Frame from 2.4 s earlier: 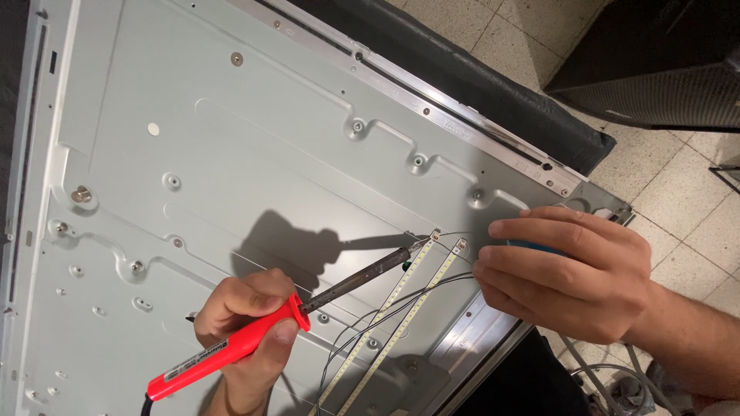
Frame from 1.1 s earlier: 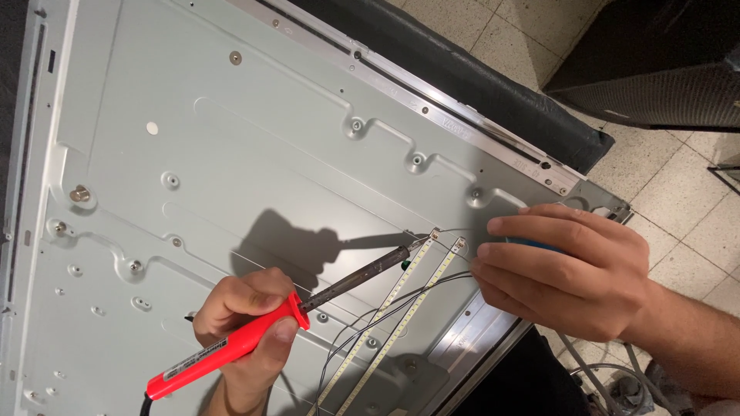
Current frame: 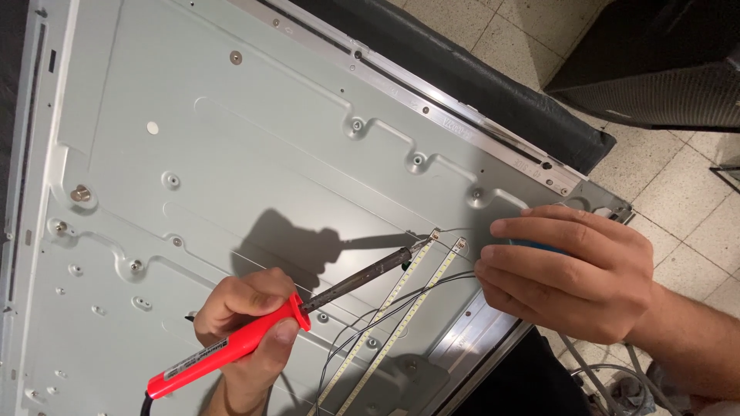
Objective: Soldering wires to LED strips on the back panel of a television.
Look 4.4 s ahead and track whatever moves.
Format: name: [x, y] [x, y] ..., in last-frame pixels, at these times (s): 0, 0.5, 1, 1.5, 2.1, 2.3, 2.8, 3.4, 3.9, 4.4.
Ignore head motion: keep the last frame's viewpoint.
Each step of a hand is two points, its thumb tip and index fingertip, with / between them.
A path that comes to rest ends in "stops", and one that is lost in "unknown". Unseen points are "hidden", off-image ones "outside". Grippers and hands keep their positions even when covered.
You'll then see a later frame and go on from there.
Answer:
red-handled soldering iron: [295, 313] [296, 311] [295, 312] [289, 314] [282, 316] [264, 316] [230, 373] [213, 393] outside outside
blue solder spool: [535, 245] [531, 242] [529, 241] [537, 245] [540, 238] [543, 263] [261, 174] [202, 153] stops
thin black and grey wire pair: [379, 317] [379, 317] [379, 317] [379, 317] [379, 317] [379, 317] [379, 317] [379, 317] [379, 317] [387, 297]
left hand: [293, 316]/[276, 309] [294, 318]/[275, 311] [294, 317]/[277, 309] [283, 319]/[269, 309] [275, 324]/[263, 309] [250, 322]/[244, 311] [214, 374]/[213, 371] [193, 398]/[194, 389] outside outside
right hand: [477, 263]/[484, 269] [476, 258]/[480, 265] [473, 255]/[479, 265] [478, 264]/[483, 269] [483, 259]/[487, 262] [482, 258]/[498, 236] [186, 176]/[196, 162] [266, 129]/[263, 110] [538, 269]/[540, 264] [523, 245]/[531, 264]

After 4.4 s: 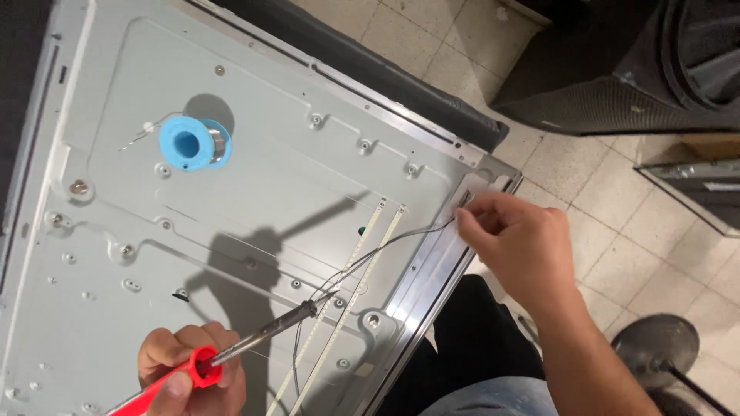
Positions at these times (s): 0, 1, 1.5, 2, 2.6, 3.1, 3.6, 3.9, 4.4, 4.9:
red-handled soldering iron: [205, 366] [210, 339] [211, 327] [217, 309] [207, 310] [201, 309] [196, 311] [191, 314] [165, 328] [147, 339]
thin black and grey wire pair: [353, 267] [345, 264] [332, 263] [340, 251] [325, 268] [323, 261] [327, 250] [323, 266] [289, 241] [271, 251]
left hand: [185, 374]/[192, 365] [187, 347]/[196, 333] [190, 335]/[199, 324] [196, 316]/[204, 309] [184, 318]/[192, 312] [181, 316]/[187, 309] [175, 318]/[182, 311] [168, 322]/[175, 314] [141, 338]/[149, 330] [123, 351]/[130, 342]
right hand: [456, 214]/[464, 229] [444, 201]/[455, 212] [429, 245]/[441, 233] [416, 248]/[434, 215] [390, 251]/[399, 248] [392, 263]/[388, 243] [385, 266]/[381, 247] [382, 252]/[370, 243] [323, 248]/[345, 214] [312, 244]/[336, 231]

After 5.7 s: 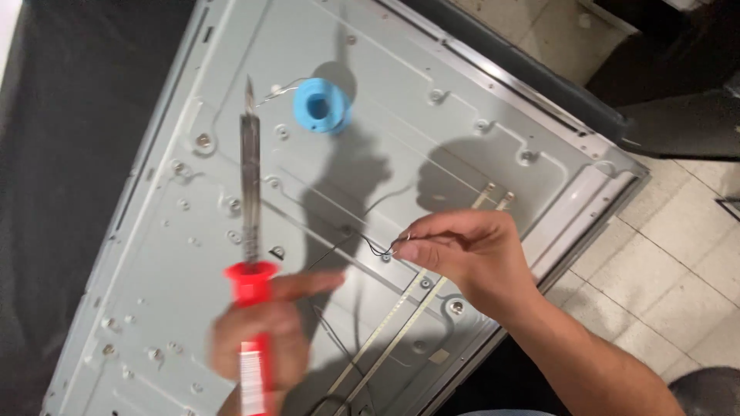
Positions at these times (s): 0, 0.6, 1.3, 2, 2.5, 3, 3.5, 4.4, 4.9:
red-handled soldering iron: [252, 273] [311, 250] [341, 248] [344, 252] [420, 239] [421, 232] [386, 227] [356, 239] [363, 237]
thin black and grey wire pair: [347, 238] [381, 258] [412, 256] [414, 266] [460, 281] [433, 238] [419, 225] [429, 230] [427, 231]
left hand: [283, 306]/[328, 301] [375, 268]/[337, 281] [402, 274]/[366, 278] [414, 274]/[380, 293] [453, 279]/[445, 273] [453, 312]/[449, 248] [377, 251]/[355, 225] [340, 242]/[330, 235] [347, 239]/[336, 233]
right hand: [404, 257]/[406, 243] [409, 263]/[402, 253] [444, 254]/[443, 248] [436, 274]/[463, 242] [446, 299]/[472, 285] [492, 250]/[494, 248] [482, 223]/[488, 231] [477, 220]/[484, 232] [474, 218]/[486, 237]

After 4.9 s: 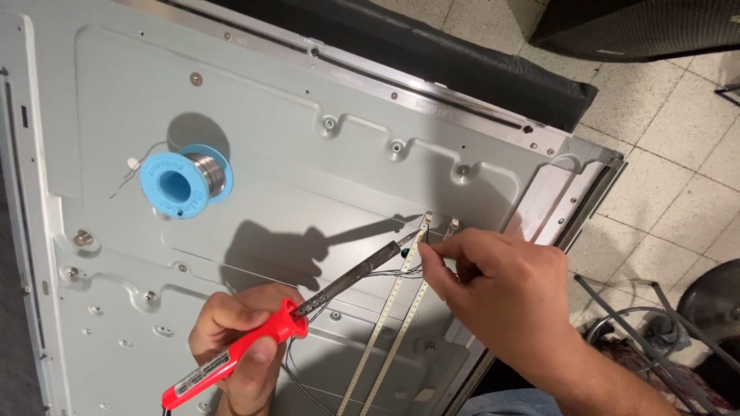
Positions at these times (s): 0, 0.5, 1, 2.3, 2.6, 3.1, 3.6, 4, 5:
thin black and grey wire pair: [376, 274] [376, 273] [377, 273] [377, 272] [374, 273] [372, 274] [371, 275] [369, 277] [353, 296]
left hand: [270, 334]/[259, 325] [277, 334]/[269, 319] [281, 333]/[269, 319] [280, 330]/[270, 318] [271, 334]/[260, 320] [271, 336]/[263, 322] [270, 336]/[260, 321] [270, 335]/[258, 322] [254, 335]/[246, 320]
right hand: [427, 244]/[445, 266] [426, 245]/[447, 268] [427, 245]/[448, 269] [428, 243]/[448, 269] [428, 244]/[449, 267] [428, 246]/[448, 268] [431, 244]/[446, 252] [428, 247]/[444, 249] [490, 220]/[496, 213]

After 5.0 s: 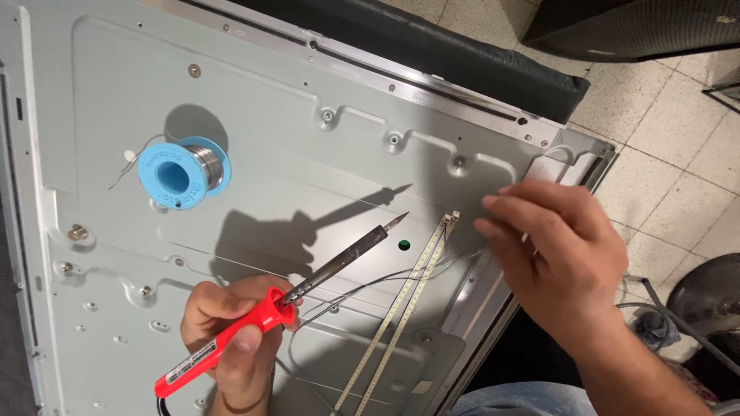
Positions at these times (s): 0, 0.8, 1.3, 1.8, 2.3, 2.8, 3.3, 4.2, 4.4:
red-handled soldering iron: [279, 307] [269, 316] [373, 308] [371, 303] [383, 297] [351, 297] [346, 309] [350, 273] [348, 265]
thin black and grey wire pair: [353, 290] [353, 290] [315, 301] [309, 306] [310, 304] [301, 314] [292, 332] [420, 280] [416, 276]
thin white LED strip: [388, 317] [388, 317] [398, 254] [402, 257] [401, 256] [393, 263] [397, 267] [403, 265] [405, 260]
thin white LED strip: [406, 317] [406, 317] [430, 269] [422, 283] [421, 283] [430, 266] stops
left hand: [253, 327]/[243, 313] [299, 369]/[301, 321] [425, 307]/[409, 340] [406, 297]/[406, 335] [408, 291]/[410, 330] [408, 302]/[390, 331] [410, 315]/[386, 350] [407, 299]/[393, 315] [404, 287]/[388, 306]
right hand: [486, 211]/[491, 204] [455, 275]/[458, 274] [444, 303]/[429, 295] [427, 302]/[450, 292] [460, 272]/[451, 266] [452, 293]/[447, 288] [421, 301]/[420, 304] [424, 286]/[429, 290] [426, 280]/[432, 288]

